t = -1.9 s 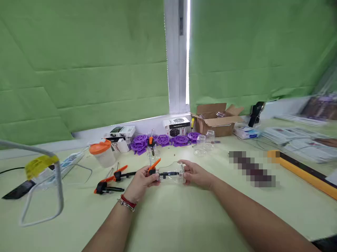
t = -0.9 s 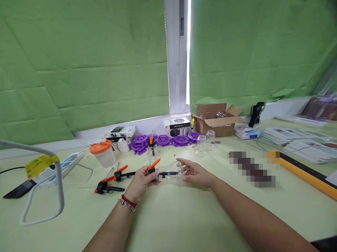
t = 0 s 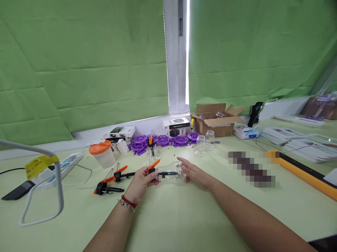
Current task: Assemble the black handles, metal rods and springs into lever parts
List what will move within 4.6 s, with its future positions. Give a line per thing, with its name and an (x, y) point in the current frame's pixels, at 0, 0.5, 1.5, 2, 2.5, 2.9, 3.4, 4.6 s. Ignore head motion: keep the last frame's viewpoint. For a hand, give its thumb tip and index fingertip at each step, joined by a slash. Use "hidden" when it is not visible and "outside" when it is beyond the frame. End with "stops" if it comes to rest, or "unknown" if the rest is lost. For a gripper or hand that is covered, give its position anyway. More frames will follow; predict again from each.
right hand: (182, 167)/(177, 159) (181, 178)/(176, 161) (181, 171)/(176, 164) (181, 177)/(178, 155) (182, 170)/(177, 159) (181, 169)/(177, 160) (182, 184)/(176, 164) (180, 185)/(174, 164)

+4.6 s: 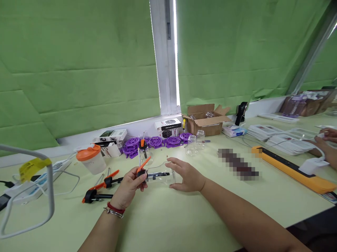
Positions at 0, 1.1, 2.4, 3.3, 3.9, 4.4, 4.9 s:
black pump head with orange lever: (143, 174) (147, 174) (145, 174) (145, 176) (155, 157) (156, 148) (156, 142)
clear plastic bottle: (163, 174) (167, 174) (164, 172) (163, 179) (164, 170) (158, 161) (157, 155)
black pump head with orange lever: (110, 181) (110, 181) (110, 181) (110, 181) (110, 181) (109, 182) (118, 179)
left hand: (147, 174)/(146, 174) (155, 178)/(151, 175) (151, 174)/(150, 177) (153, 175)/(151, 177) (134, 171)/(133, 170) (113, 177)/(107, 182) (122, 177)/(118, 180)
right hand: (172, 186)/(165, 166) (173, 166)/(169, 163) (171, 183)/(168, 160) (169, 191)/(161, 168) (166, 177)/(168, 162) (157, 165)/(162, 154) (157, 157)/(163, 148)

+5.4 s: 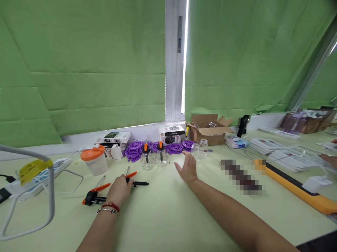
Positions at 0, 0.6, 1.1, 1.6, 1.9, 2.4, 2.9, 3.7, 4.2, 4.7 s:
black pump head with orange lever: (128, 181) (132, 181) (136, 182) (140, 180) (138, 178) (144, 181) (151, 183) stops
clear plastic bottle: (195, 152) (193, 154) (193, 157) (176, 169) (177, 173) (173, 180) (171, 183) stops
left hand: (133, 178)/(127, 182) (141, 177)/(134, 180) (146, 175)/(141, 177) (144, 172)/(141, 176) (141, 170)/(139, 175) (149, 172)/(148, 178) (153, 176)/(155, 178) (157, 181)/(158, 177) stops
right hand: (177, 162)/(182, 152) (187, 160)/(198, 152) (187, 163)/(197, 156) (177, 184)/(178, 163) (182, 185)/(177, 166) (181, 188)/(174, 171) (179, 193)/(172, 174) (177, 194)/(171, 176) (176, 195)/(175, 172) (176, 192)/(175, 173)

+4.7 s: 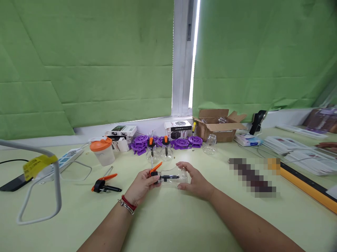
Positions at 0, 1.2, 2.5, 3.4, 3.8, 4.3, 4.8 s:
right hand: (179, 186)/(179, 168) (182, 177)/(180, 163) (184, 169)/(178, 171) (185, 166)/(178, 170) (182, 181)/(181, 160) (183, 169)/(178, 174) (184, 173)/(181, 159)

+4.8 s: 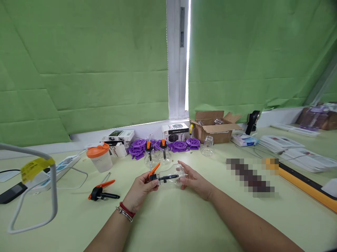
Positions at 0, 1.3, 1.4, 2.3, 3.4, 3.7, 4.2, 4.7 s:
right hand: (182, 177)/(179, 162) (182, 179)/(179, 163) (182, 178)/(178, 165) (182, 179)/(179, 163) (182, 176)/(178, 165) (184, 169)/(178, 176) (182, 181)/(178, 163) (184, 169)/(179, 180)

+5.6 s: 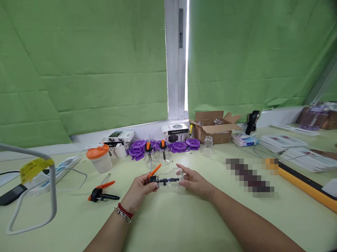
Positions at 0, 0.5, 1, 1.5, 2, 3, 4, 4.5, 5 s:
left hand: (157, 183)/(160, 178) (159, 185)/(160, 182) (157, 182)/(159, 177) (158, 184)/(160, 180) (160, 185)/(160, 182) (157, 183)/(160, 179) (157, 183)/(160, 181) (157, 183)/(160, 181) (156, 178)/(153, 171)
right hand: (182, 181)/(177, 164) (182, 172)/(176, 176) (180, 194)/(176, 167) (179, 189)/(176, 168) (181, 172)/(176, 172) (179, 188)/(175, 169) (179, 186)/(175, 169) (178, 186)/(175, 170) (174, 198)/(172, 173)

